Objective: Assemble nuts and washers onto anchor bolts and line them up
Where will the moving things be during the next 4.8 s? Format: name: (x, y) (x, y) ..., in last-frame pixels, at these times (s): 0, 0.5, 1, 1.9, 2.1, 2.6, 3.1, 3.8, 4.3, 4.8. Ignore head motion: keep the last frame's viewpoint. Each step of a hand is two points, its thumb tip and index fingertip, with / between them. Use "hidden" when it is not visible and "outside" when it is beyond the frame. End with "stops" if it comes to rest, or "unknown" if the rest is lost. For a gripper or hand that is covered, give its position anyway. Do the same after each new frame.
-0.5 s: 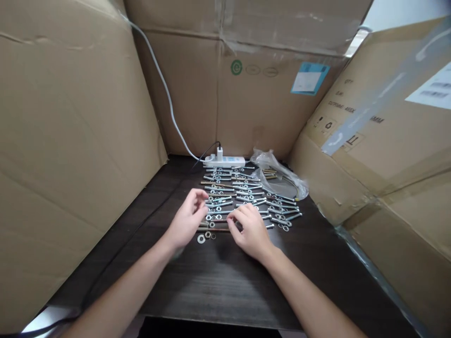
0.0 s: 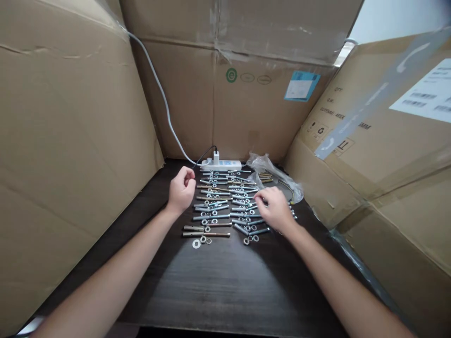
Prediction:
short gold anchor bolt: hidden hidden (260, 183) (231, 218) (230, 219) (233, 218) (235, 216) (232, 222) stops
left hand: (193, 181)/(194, 180) (190, 191)/(192, 192) (194, 193)/(198, 194) (222, 220)/(227, 220) (222, 217)/(222, 224) (216, 219)/(223, 219) (218, 221)/(225, 218) (220, 225)/(217, 228) (222, 219)/(225, 223) (224, 219)/(218, 228)
right hand: (257, 199)/(255, 202) (263, 184)/(261, 183) (261, 187)/(260, 185) (228, 222)/(226, 222) (227, 224)/(223, 224) (230, 221)/(228, 221) (231, 219)/(230, 220) (229, 226)/(226, 224) stops

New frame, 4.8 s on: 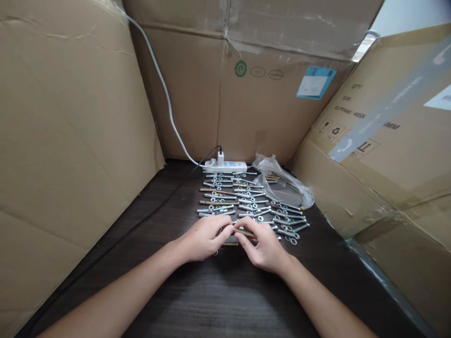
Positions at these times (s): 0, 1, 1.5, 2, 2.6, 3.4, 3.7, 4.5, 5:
short gold anchor bolt: (244, 232) (253, 224) (278, 257) (273, 249) (272, 248) (279, 249) (273, 248) stops
short gold anchor sleeve: (245, 233) (239, 221) (254, 260) (256, 253) (256, 250) hidden hidden (249, 249) (249, 249)
left hand: (234, 229)/(226, 238) (232, 219)/(227, 226) (249, 262)/(247, 260) (251, 253)/(245, 252) (252, 251)/(246, 247) (268, 270)/(271, 272) (262, 243)/(266, 248) (210, 206)/(214, 212) (209, 208)/(213, 213)
right hand: (238, 237)/(235, 234) (251, 227)/(250, 226) (286, 260)/(279, 261) (283, 251)/(272, 248) (281, 248)/(271, 243) (287, 245)/(279, 245) (290, 241)/(283, 243) (284, 179)/(276, 178) (278, 184)/(276, 182)

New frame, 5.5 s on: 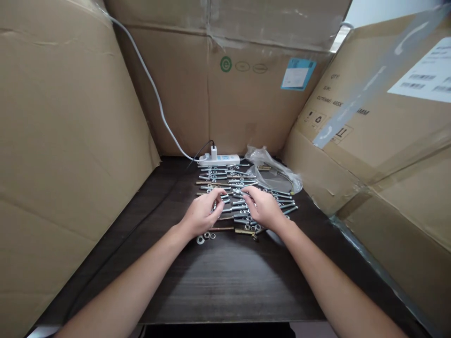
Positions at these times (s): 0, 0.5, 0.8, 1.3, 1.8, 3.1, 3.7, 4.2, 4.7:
silver anchor bolt: (243, 192) (234, 205) (233, 208) (236, 206) (237, 202) (241, 203) (237, 207) (233, 211) (236, 207)
silver anchor sleeve: (246, 194) (238, 207) (236, 210) (240, 208) (240, 203) (245, 205) (240, 208) (233, 211) (233, 207)
silver hex nut: (237, 192) (228, 202) (228, 203) (228, 204) (230, 199) (227, 201) hidden hidden hidden
left hand: (222, 203)/(226, 196) (227, 207)/(229, 204) (226, 204)/(221, 215) (224, 203)/(230, 202) (223, 206)/(228, 201) (229, 213)/(233, 200) (226, 201)/(226, 207) (226, 204)/(228, 211) (229, 203)/(227, 211)
right hand: (243, 199)/(239, 194) (232, 209)/(230, 206) (231, 213)/(227, 210) (233, 211)/(228, 205) (234, 207)/(232, 201) (240, 208)/(237, 203) (235, 212)/(229, 205) (230, 216)/(225, 208) (232, 209)/(238, 211)

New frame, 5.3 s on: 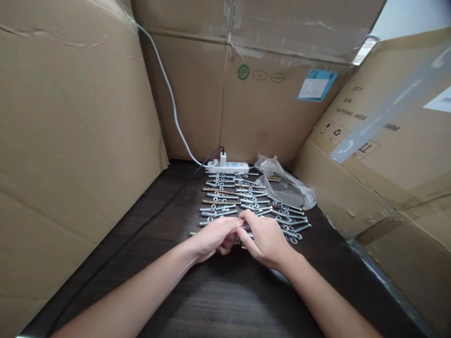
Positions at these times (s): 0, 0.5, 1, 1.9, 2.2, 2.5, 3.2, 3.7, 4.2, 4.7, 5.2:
silver anchor bolt: (245, 226) (302, 239) (309, 246) (308, 242) (315, 237) (320, 238) (320, 236) (307, 237) stops
silver anchor sleeve: (241, 225) (240, 230) (295, 251) (300, 243) hidden hidden hidden (291, 240) stops
left hand: (245, 220)/(235, 233) (247, 232)/(243, 236) (292, 254)/(286, 251) (298, 246)/(297, 244) (302, 249)/(303, 245) (312, 269)/(322, 264) (307, 246)/(315, 245) (217, 198)/(220, 203) (206, 198)/(210, 203) (208, 199)/(210, 205) (210, 202)/(212, 208)
right hand: (237, 229)/(238, 225) (307, 245)/(296, 240) (315, 249)/(301, 243) (318, 244)/(307, 240) (321, 239)/(314, 227) (329, 236)/(330, 222) (328, 235)/(332, 223) (322, 233)/(319, 226) (274, 180)/(268, 175) (269, 183)/(271, 180) (281, 183)/(280, 187)

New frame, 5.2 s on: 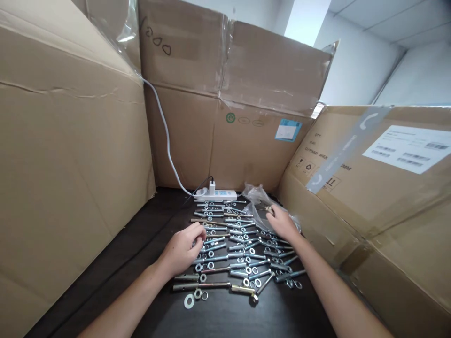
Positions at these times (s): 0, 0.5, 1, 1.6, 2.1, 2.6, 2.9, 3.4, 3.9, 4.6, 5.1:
gold anchor bolt with nut: (270, 209) (243, 261) (248, 258) (238, 257) (243, 258) (245, 259) (276, 220) (261, 210) (268, 219) stops
gold anchor bolt with nut: (268, 208) (242, 252) (245, 250) (238, 249) (242, 250) (243, 249) (276, 217) (264, 210) (239, 242) (246, 260) (246, 260)
left hand: (201, 237)/(203, 244) (235, 266)/(240, 263) (242, 262)/(241, 267) (237, 257)/(239, 265) (243, 260)/(243, 266) (237, 258)/(235, 266) (235, 261)/(235, 269) (233, 265)/(235, 272) (231, 255)/(237, 250) (238, 263)/(243, 261) (239, 263)/(236, 271)
right hand: (270, 214)/(269, 217) (242, 261)/(243, 262) (246, 258)/(244, 258) (236, 253)/(238, 254) (240, 256)/(240, 256) (248, 262)/(248, 258) (276, 223)/(276, 224) (262, 212)/(264, 212) (241, 244)/(239, 243) (241, 263)/(237, 267) (242, 266)/(244, 272)

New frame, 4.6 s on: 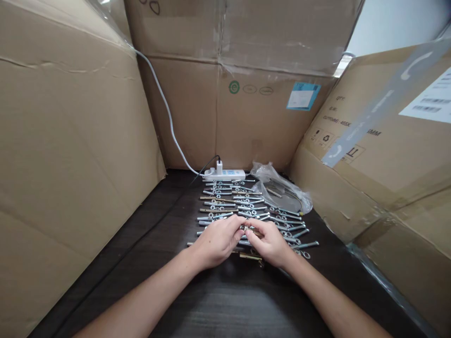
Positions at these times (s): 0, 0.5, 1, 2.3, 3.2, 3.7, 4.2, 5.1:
left hand: (242, 232)/(247, 231) (243, 232)/(241, 240) (240, 227)/(239, 233) (238, 230)/(243, 226) (240, 232)/(247, 230) (240, 231)/(237, 240) (241, 234)/(246, 230) (239, 235)/(245, 231)
right hand: (246, 233)/(242, 236) (246, 235)/(248, 241) (243, 236)/(242, 230) (244, 236)/(242, 228) stops

